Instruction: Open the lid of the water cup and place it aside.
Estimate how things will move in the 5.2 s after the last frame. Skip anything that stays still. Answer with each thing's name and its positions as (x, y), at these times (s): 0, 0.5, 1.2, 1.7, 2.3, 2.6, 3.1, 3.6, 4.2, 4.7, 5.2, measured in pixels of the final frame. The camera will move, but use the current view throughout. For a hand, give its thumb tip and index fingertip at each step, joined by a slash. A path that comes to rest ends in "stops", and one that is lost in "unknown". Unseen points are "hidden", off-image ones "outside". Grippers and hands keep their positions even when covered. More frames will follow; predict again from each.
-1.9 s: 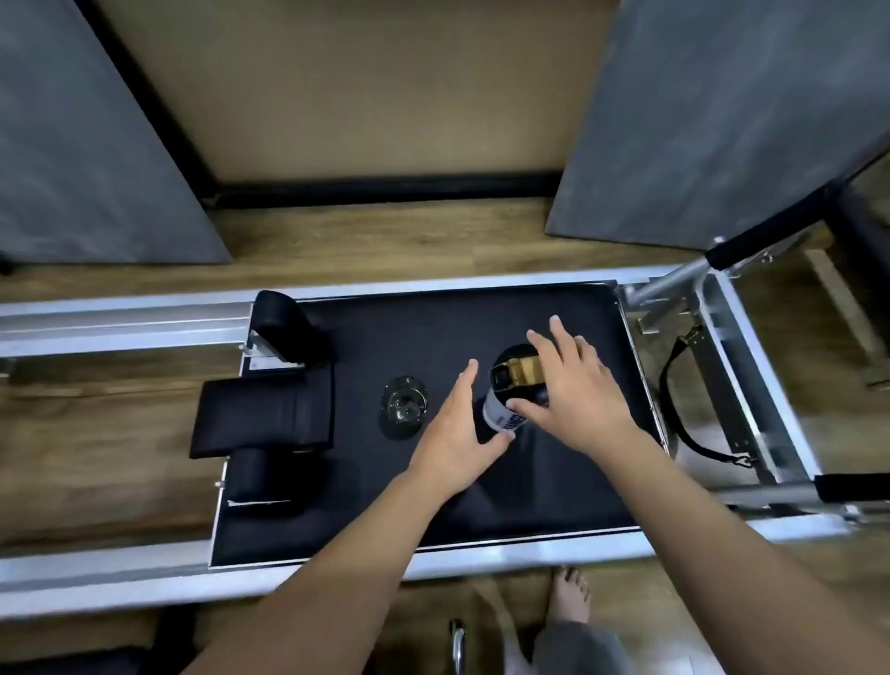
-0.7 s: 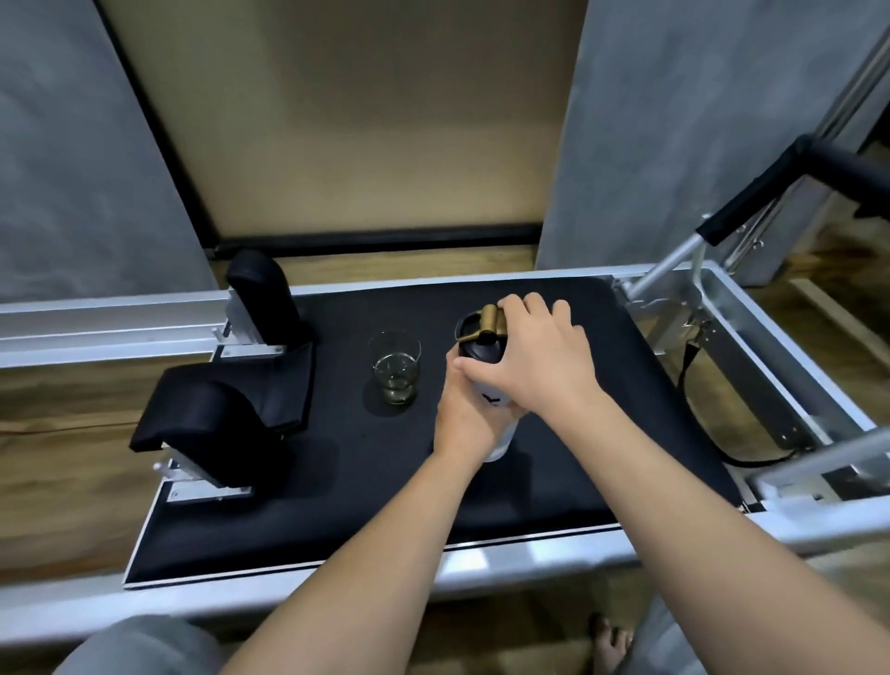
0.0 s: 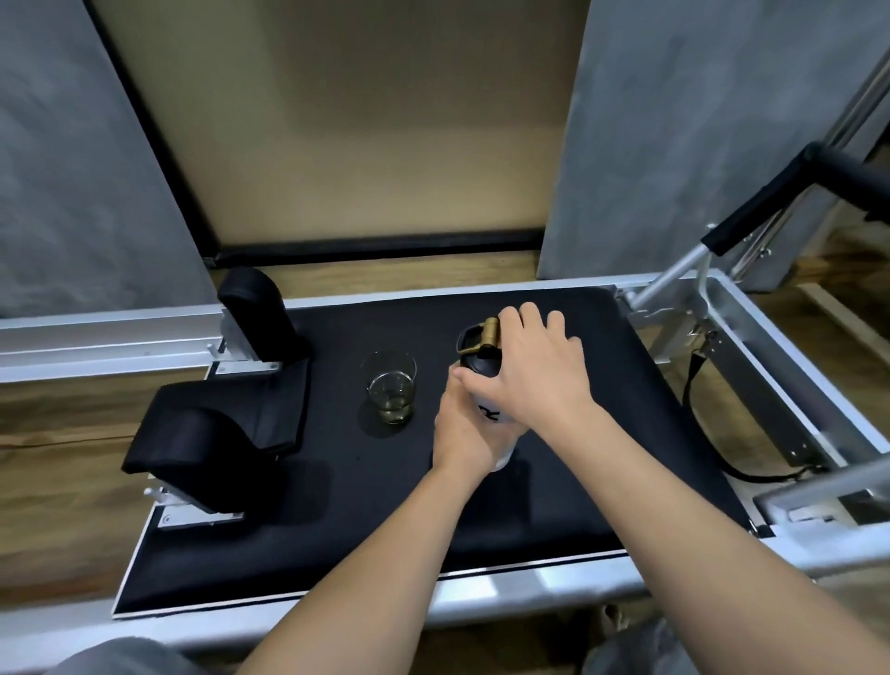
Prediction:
translucent plastic shaker cup: (492, 422) (495, 430) (500, 420) (499, 419) (497, 418) (498, 421) (497, 420) (497, 419) (496, 419) (494, 418) (494, 395)
black lid with gold flip cap: (488, 348) (492, 371) (499, 350) (497, 354) (497, 352) (495, 357) (497, 355) (495, 353) (498, 355) (489, 351) (584, 324)
left hand: (533, 416)/(494, 379) (515, 430)/(485, 375) (529, 432)/(495, 368) (514, 421)/(487, 360) (512, 415)/(489, 357) (498, 401)/(495, 371) (517, 418)/(486, 367) (508, 424)/(487, 371) (510, 422)/(478, 360) (516, 424)/(478, 364) (515, 423)/(480, 369)
right hand: (455, 370)/(507, 341) (479, 396)/(473, 356) (459, 359)/(496, 293) (443, 345)/(462, 339) (446, 350)/(489, 316) (458, 380)/(469, 341) (461, 370)/(474, 319) (462, 375)/(466, 337) (460, 345)/(450, 350) (467, 385)/(463, 327) (587, 301)/(588, 301)

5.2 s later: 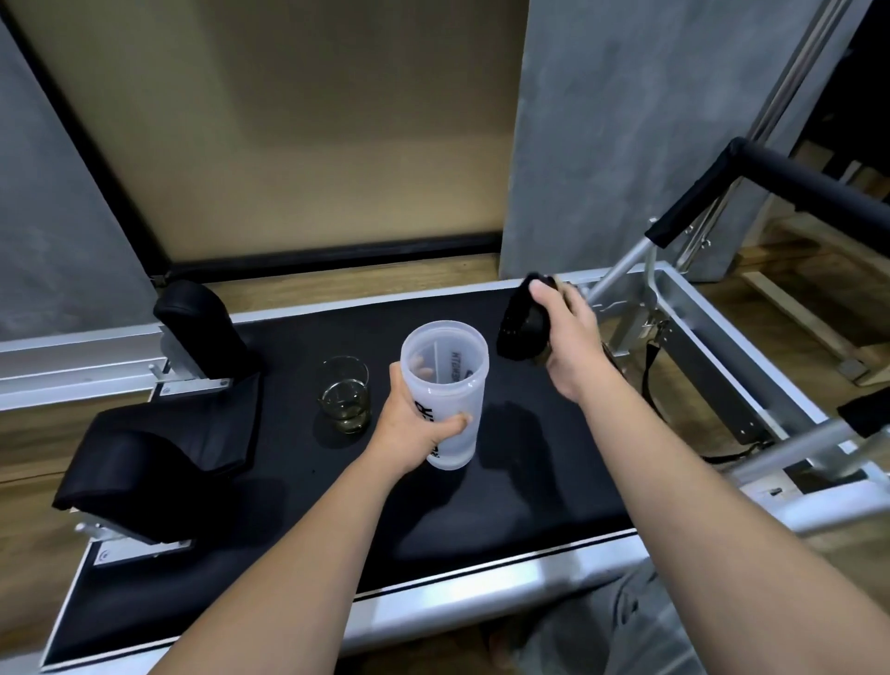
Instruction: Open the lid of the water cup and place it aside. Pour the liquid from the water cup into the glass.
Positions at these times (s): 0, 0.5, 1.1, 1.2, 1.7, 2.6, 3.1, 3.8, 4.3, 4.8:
translucent plastic shaker cup: (446, 397) (448, 396) (448, 396) (446, 396) (437, 376) (417, 391) (419, 390) (417, 383) stops
black lid with gold flip cap: (527, 319) (520, 429) (529, 444) stops
left hand: (468, 424)/(431, 371) (471, 421)/(432, 362) (472, 422)/(429, 364) (470, 421)/(427, 365) (460, 379)/(404, 349) (418, 379)/(408, 385) (416, 373)/(413, 389) (409, 363)/(417, 381) stops
right hand: (528, 296)/(532, 297) (540, 402)/(533, 401) (500, 411)/(495, 379) (472, 443)/(474, 394) (421, 431)/(459, 350) (403, 430)/(428, 356) (407, 432)/(429, 352) (405, 424)/(423, 352) stops

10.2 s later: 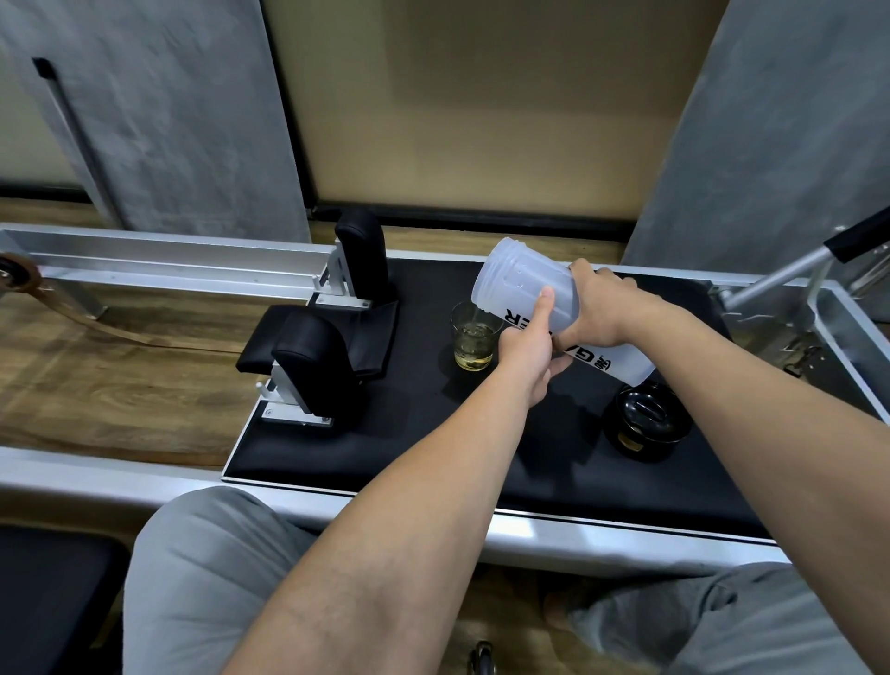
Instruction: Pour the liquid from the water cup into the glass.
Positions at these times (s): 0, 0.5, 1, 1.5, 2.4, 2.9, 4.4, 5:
translucent plastic shaker cup: (562, 313) (560, 311) (561, 310) (562, 309) (564, 308) (565, 306) (569, 275) (583, 316)
left hand: (555, 291)/(556, 317) (555, 292)/(554, 315) (556, 290)/(555, 317) (555, 290)/(556, 315) (557, 287)/(559, 312) (558, 285)/(560, 308) (591, 286)/(541, 268) (599, 340)/(553, 307)
right hand: (549, 352)/(576, 292) (549, 351)/(575, 291) (550, 351)/(575, 291) (552, 350)/(577, 290) (553, 348)/(578, 288) (555, 347)/(580, 285) (558, 306)/(593, 268) (568, 348)/(600, 302)

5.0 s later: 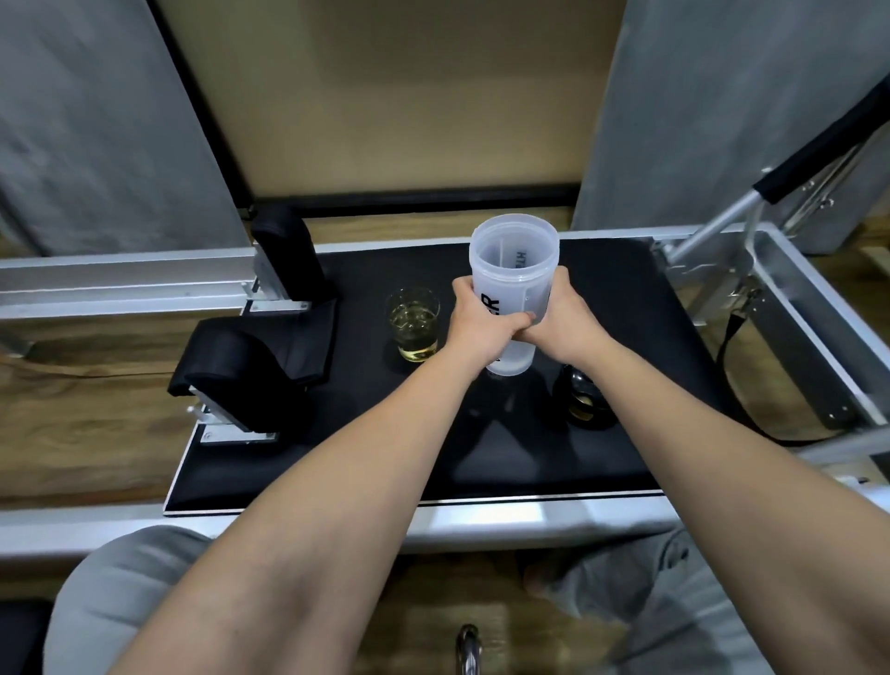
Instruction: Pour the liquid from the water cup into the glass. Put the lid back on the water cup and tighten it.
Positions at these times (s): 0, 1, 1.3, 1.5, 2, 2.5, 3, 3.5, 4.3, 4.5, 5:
translucent plastic shaker cup: (513, 294) (514, 308) (518, 308) (518, 309) (517, 309) (514, 318) (513, 326) (517, 331) (517, 333) (519, 336) (523, 341)
black lid with gold flip cap: (587, 395) (587, 395) (587, 395) (595, 384) (616, 204) (531, 243) (524, 256) (522, 260) (521, 264) (528, 262) (526, 270)
left hand: (532, 317)/(483, 288) (543, 318)/(492, 282) (540, 319)/(495, 284) (540, 320)/(495, 285) (541, 322)/(497, 284) (542, 324)/(499, 284) (532, 317)/(497, 283) (512, 289)/(517, 301) (539, 327)/(500, 283) (543, 328)/(507, 286) (548, 332)/(511, 289)
right hand: (499, 330)/(528, 277) (521, 356)/(541, 291) (557, 416)/(578, 340) (568, 409)/(579, 343) (585, 190)/(646, 189) (507, 269)/(570, 237) (519, 293)/(568, 264) (499, 297)/(511, 240) (523, 308)/(499, 249) (520, 297)/(505, 242) (511, 317)/(511, 248)

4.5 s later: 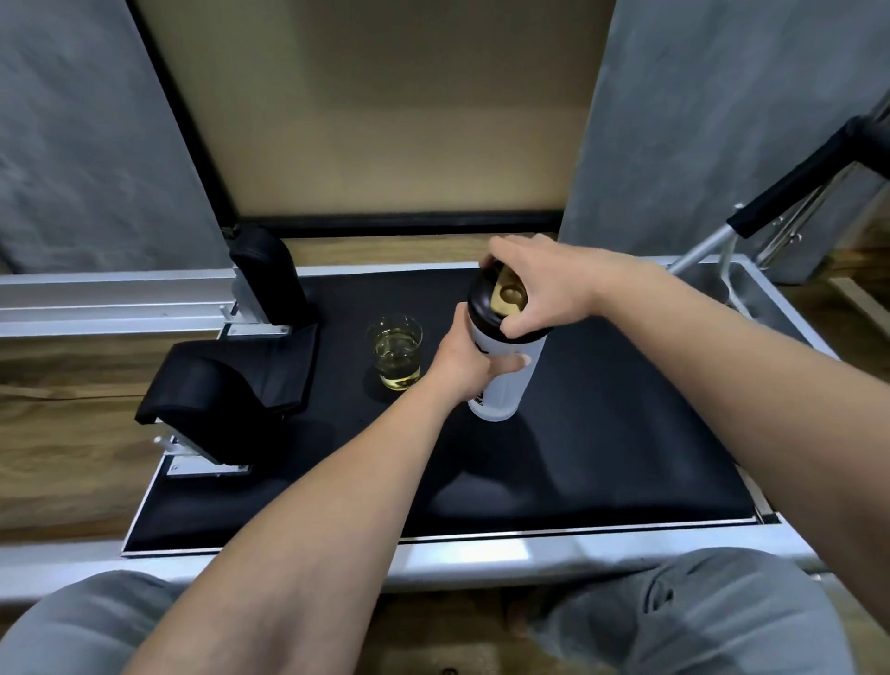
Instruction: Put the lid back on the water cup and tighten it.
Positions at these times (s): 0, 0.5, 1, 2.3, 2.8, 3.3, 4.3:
left hand: (526, 360)/(489, 317) (530, 364)/(494, 320) (529, 367)/(488, 318) (528, 370)/(492, 327) (527, 367)/(491, 321) (528, 369)/(493, 325) (550, 373)/(498, 322)
right hand: (502, 331)/(487, 274) (493, 350)/(494, 280) (497, 350)/(482, 242) (496, 346)/(498, 276) (501, 352)/(495, 261) (506, 351)/(509, 270) (493, 355)/(522, 293)

